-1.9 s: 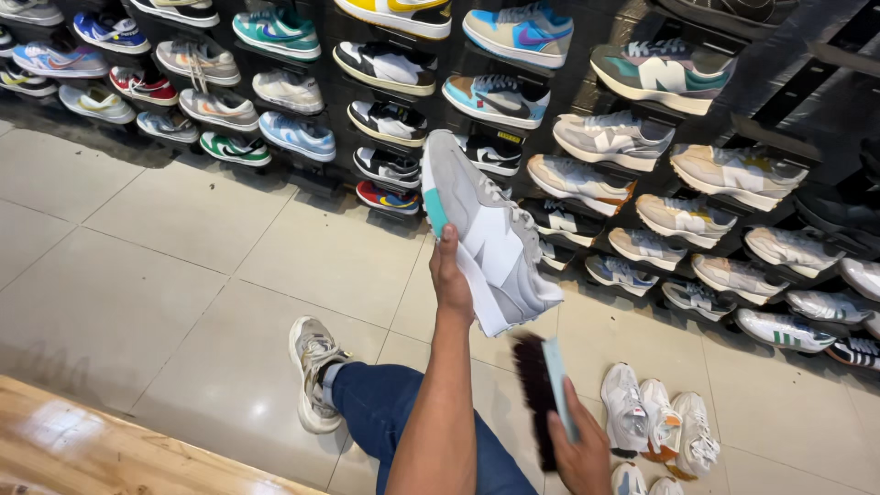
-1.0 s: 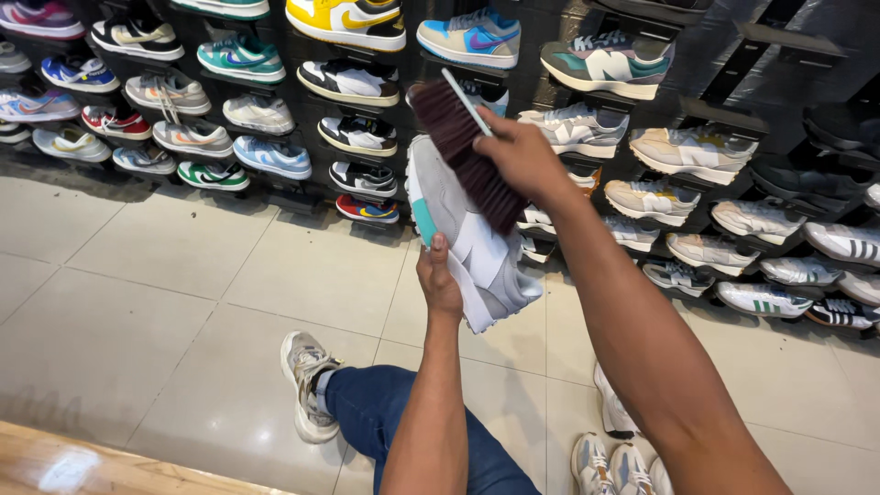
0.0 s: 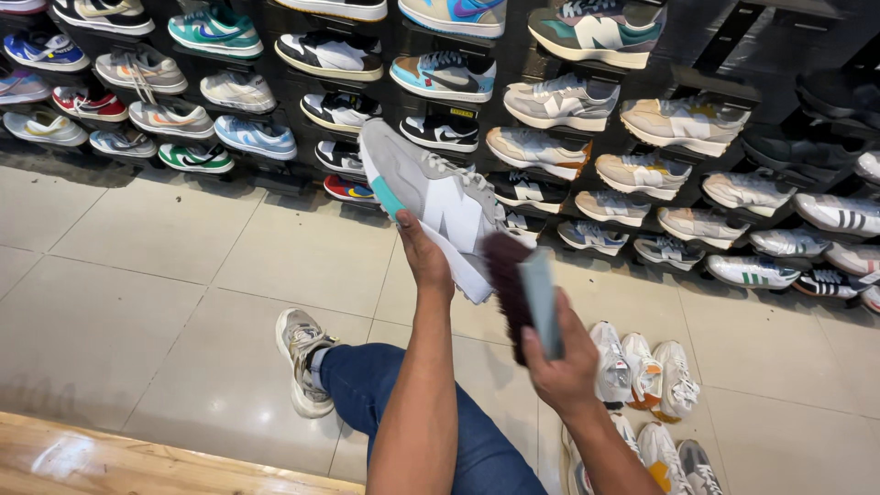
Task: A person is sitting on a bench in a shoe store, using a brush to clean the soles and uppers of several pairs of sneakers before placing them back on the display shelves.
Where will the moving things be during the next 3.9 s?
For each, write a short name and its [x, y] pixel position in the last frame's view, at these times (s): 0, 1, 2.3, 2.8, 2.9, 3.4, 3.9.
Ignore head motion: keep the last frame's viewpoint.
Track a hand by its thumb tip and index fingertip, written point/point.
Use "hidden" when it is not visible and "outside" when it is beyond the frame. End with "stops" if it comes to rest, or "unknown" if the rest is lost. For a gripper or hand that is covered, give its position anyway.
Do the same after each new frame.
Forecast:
grey sneaker with teal sole accent: [437, 206] [429, 232] [444, 220] [471, 224] [483, 231] [495, 241] [484, 233]
light blue brush with dark bristles: [523, 296] [530, 270] [562, 281] [568, 309] [560, 278] [567, 25] [556, 285]
left hand: [392, 216]/[400, 200] [367, 236]/[404, 219] [372, 205]/[424, 176] [419, 203]/[459, 186] [453, 199]/[468, 184] [476, 218]/[488, 237] [468, 209]/[470, 242]
right hand: [529, 340]/[564, 302] [534, 284]/[535, 262] [570, 307]/[567, 299] [569, 321]/[561, 296] [569, 285]/[570, 252] [567, 23]/[588, 3] [563, 300]/[572, 281]

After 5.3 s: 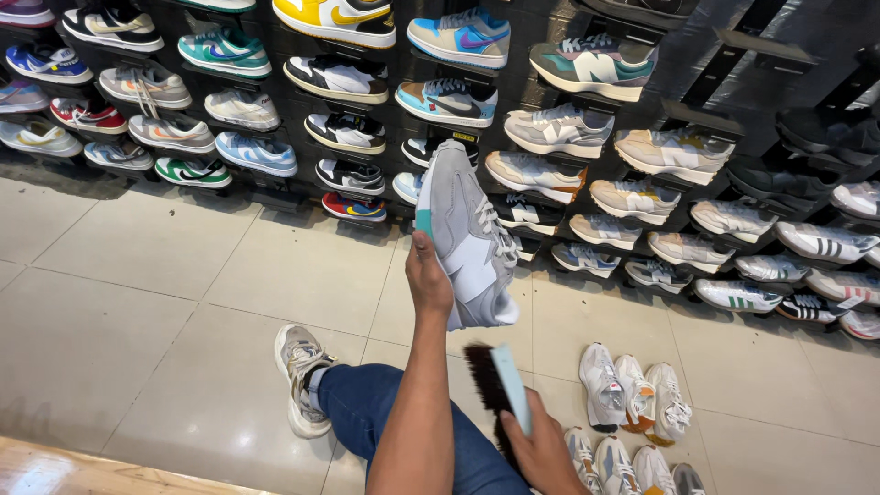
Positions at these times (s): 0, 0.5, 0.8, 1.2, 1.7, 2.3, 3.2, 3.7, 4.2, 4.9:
grey sneaker with teal sole accent: [465, 237] [465, 249] [460, 245] [474, 253] [480, 248] [502, 199] [488, 222] [468, 198] [482, 215] [521, 256]
light blue brush with dark bristles: [500, 396] [499, 200] [522, 206] [530, 202] [528, 305] [541, 278] [510, 181] [537, 441] [581, 371] [560, 82]
left hand: [414, 237]/[443, 226] [414, 229]/[444, 230] [396, 224]/[439, 227] [416, 217]/[432, 229] [431, 210]/[422, 216] [516, 252]/[490, 225] [508, 252]/[485, 232] [467, 242]/[453, 214] [433, 238]/[472, 220] [507, 273]/[516, 245]
right hand: [507, 420]/[511, 402] [508, 222]/[530, 198] [521, 219]/[537, 190] [523, 203]/[538, 179] [523, 297]/[501, 290] [537, 303]/[552, 279] [512, 213]/[537, 194] [527, 433]/[531, 431] [590, 388]/[598, 348] [568, 42]/[576, 19]

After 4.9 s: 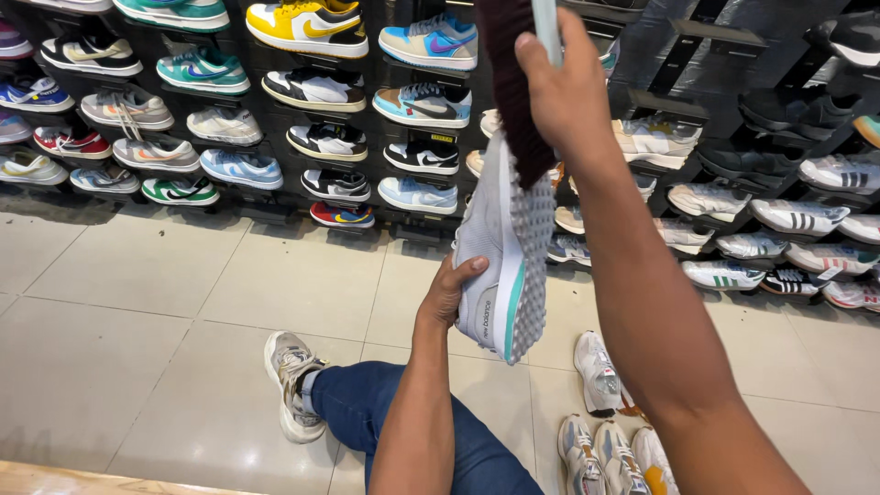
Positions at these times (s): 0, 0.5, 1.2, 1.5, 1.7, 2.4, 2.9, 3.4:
grey sneaker with teal sole accent: [503, 247] [486, 223] [488, 243] [485, 240] [471, 241] [486, 231] [475, 238] [450, 226]
light blue brush with dark bristles: [523, 76] [515, 321] [540, 193] [500, 98] [496, 195] [530, 312] [479, 99] [532, 372]
left hand: [489, 264]/[498, 238] [476, 254]/[481, 235] [473, 252]/[491, 235] [459, 251]/[484, 234] [456, 252]/[471, 234] [462, 255]/[487, 240] [444, 247]/[466, 230] [419, 239]/[438, 209]
right hand: [525, 37]/[532, 14] [527, 332]/[536, 302] [547, 190]/[563, 158] [498, 97]/[515, 64] [499, 212]/[512, 170] [544, 328]/[555, 282] [491, 134]/[502, 81] [536, 389]/[553, 346]

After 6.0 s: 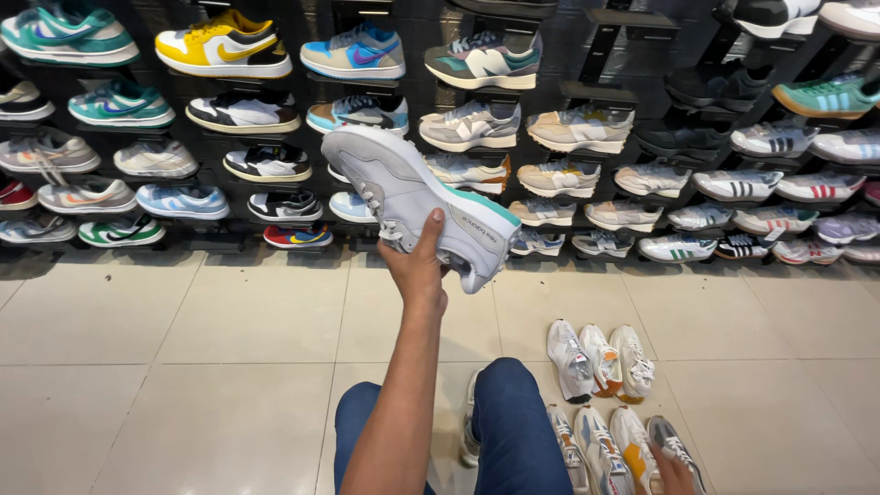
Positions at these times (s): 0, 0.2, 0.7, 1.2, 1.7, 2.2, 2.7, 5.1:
grey sneaker with teal sole accent: [417, 203] [473, 194] [599, 122] [612, 125] [610, 95] [606, 70] [610, 51] [594, 79]
left hand: [439, 221]/[398, 226] [483, 200]/[436, 224] [505, 202]/[499, 203] [501, 120]/[481, 115] [514, 122]/[490, 133] [561, 109]/[529, 100] [566, 92]/[523, 95] [439, 398]/[451, 420]
right hand: [627, 476]/[646, 427] [549, 330]/[583, 288] [568, 248]/[615, 201] [624, 201]/[640, 157] [637, 132]/[653, 123] [636, 101]/[654, 98] [651, 80]/[661, 76] unknown

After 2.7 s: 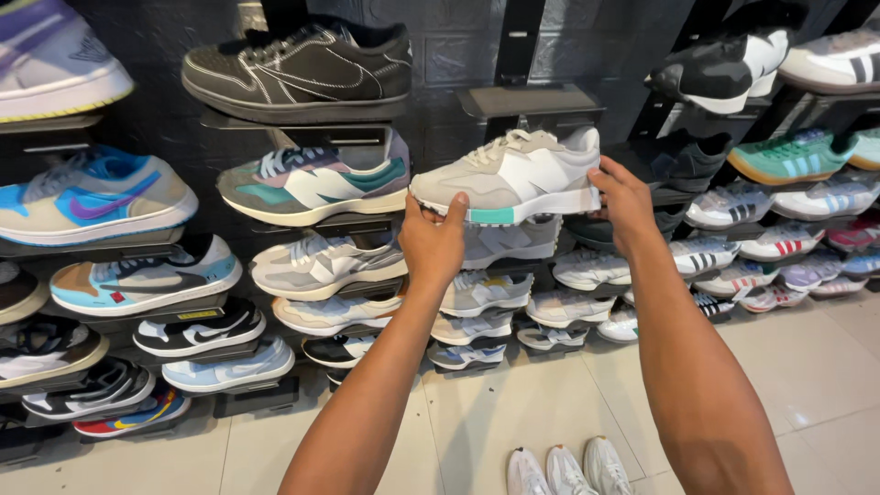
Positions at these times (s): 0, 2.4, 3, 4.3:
grey sneaker with teal sole accent: [509, 179] outside stops
light grey sneaker with red tongue logo: [527, 476] [527, 476] [527, 476] [509, 492]
left hand: [467, 192]/[413, 192] outside outside outside

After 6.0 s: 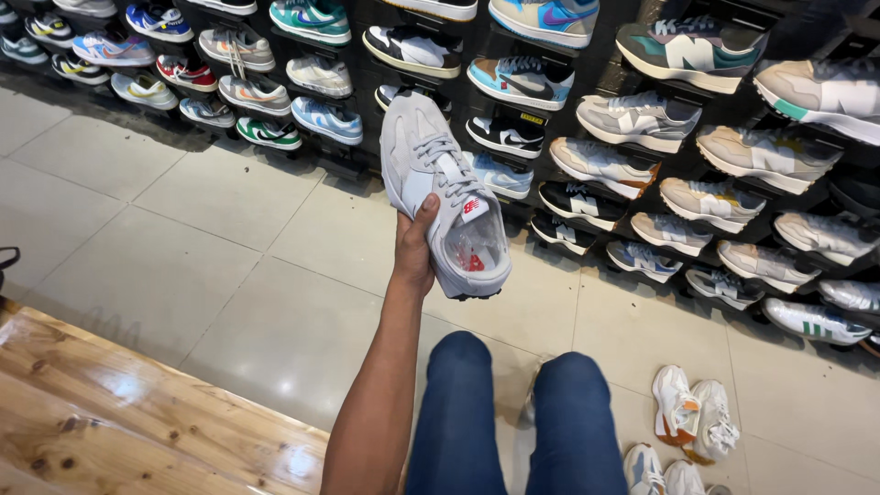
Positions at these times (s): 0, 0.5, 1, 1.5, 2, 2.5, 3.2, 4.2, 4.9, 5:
light blue brush with dark bristles: hidden hidden hidden [619, 306] [548, 205] [528, 185] [531, 131] [569, 326] [520, 263] [551, 324]
light grey sneaker with red tongue logo: [443, 193] [423, 158] [459, 128] [500, 187] [505, 196] [498, 205] [513, 242] [486, 199] [467, 199] [476, 201]
left hand: [439, 194]/[418, 177] [424, 162]/[402, 147] [457, 149]/[459, 128] [484, 186]/[465, 168] [520, 203]/[509, 183] [500, 188]/[499, 175] [518, 189]/[518, 179] [462, 196]/[465, 185] [458, 194]/[455, 186] [447, 201]/[457, 189]

